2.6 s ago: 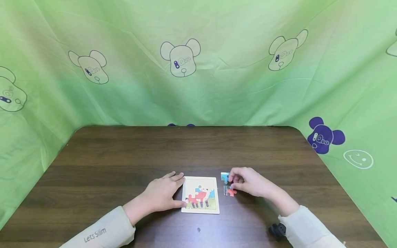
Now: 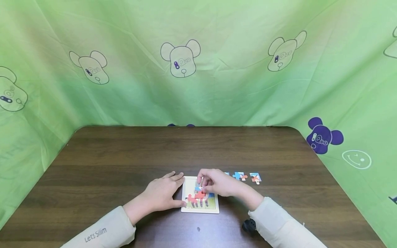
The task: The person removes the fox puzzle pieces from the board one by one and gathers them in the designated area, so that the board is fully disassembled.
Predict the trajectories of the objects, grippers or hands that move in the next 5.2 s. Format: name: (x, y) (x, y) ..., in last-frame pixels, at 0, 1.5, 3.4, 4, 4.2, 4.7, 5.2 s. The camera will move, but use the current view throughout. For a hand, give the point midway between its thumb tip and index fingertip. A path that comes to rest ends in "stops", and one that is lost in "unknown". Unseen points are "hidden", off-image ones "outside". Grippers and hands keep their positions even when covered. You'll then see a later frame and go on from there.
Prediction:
red and blue fox-back puzzle piece: (200, 192) (216, 191) (243, 192) stops
right hand: (211, 188) (228, 185) (255, 182) (230, 182) (224, 185) (219, 190) (218, 193)

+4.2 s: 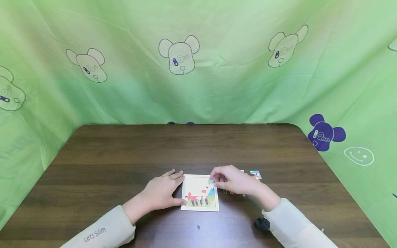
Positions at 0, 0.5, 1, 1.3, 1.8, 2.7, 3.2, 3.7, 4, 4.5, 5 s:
white and blue fox-chest puzzle piece: (209, 192) (209, 192) (209, 191) (209, 191) (210, 191) (210, 190) (219, 190) (231, 190) (239, 190) (252, 189) (261, 188)
right hand: (224, 183) (220, 188) (219, 191) (219, 191) (219, 190) (221, 188) (229, 188) (240, 188) (248, 188) (261, 186) (269, 185)

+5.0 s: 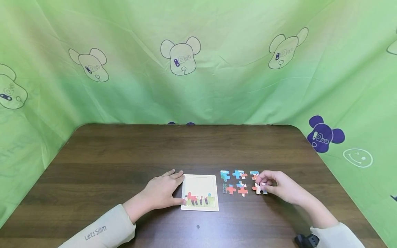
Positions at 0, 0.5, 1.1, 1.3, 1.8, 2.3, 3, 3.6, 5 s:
red and green fox-tail corner puzzle piece: (189, 200) (189, 200) (189, 200) (189, 200) (189, 200) (189, 200) (190, 200) (190, 200) (200, 200)
right hand: (269, 186) (270, 185) (261, 181) (251, 180) (227, 184) (209, 192) (204, 196) (204, 196) (212, 195)

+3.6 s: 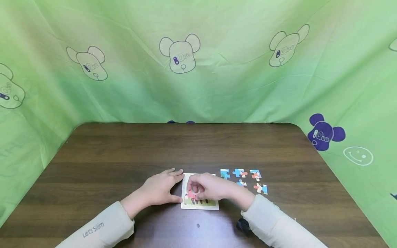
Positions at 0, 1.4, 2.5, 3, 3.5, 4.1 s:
red and green fox-tail corner puzzle piece: (190, 198) (200, 199) (228, 196) (231, 202) stops
right hand: (204, 194) (212, 194) (239, 192) (242, 197) (243, 197) (240, 193)

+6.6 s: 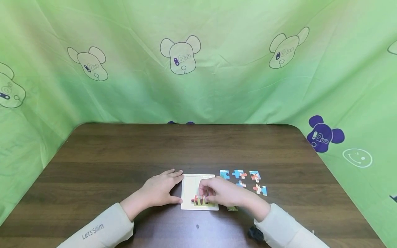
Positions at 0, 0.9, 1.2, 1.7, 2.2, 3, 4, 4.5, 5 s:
fox-legs edge puzzle piece: (199, 200) (200, 201) (203, 200) (212, 199) (228, 200) (245, 201) (247, 207) stops
right hand: (215, 199) (215, 197) (218, 197) (228, 197) (241, 197) (258, 198) (259, 196) (243, 194) (226, 194)

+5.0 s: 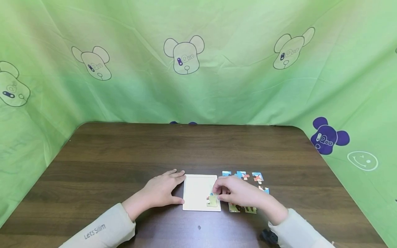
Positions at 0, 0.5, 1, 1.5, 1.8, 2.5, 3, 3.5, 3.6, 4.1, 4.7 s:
green grass corner puzzle piece: (212, 201) (212, 201) (212, 202) (211, 202) (212, 201) (218, 198) (230, 193) (251, 189) (254, 190) (265, 199) hidden
right hand: (228, 196) (221, 201) (221, 202) (221, 200) (221, 199) (228, 195) (239, 191) (259, 185) (262, 186) (272, 194) unknown

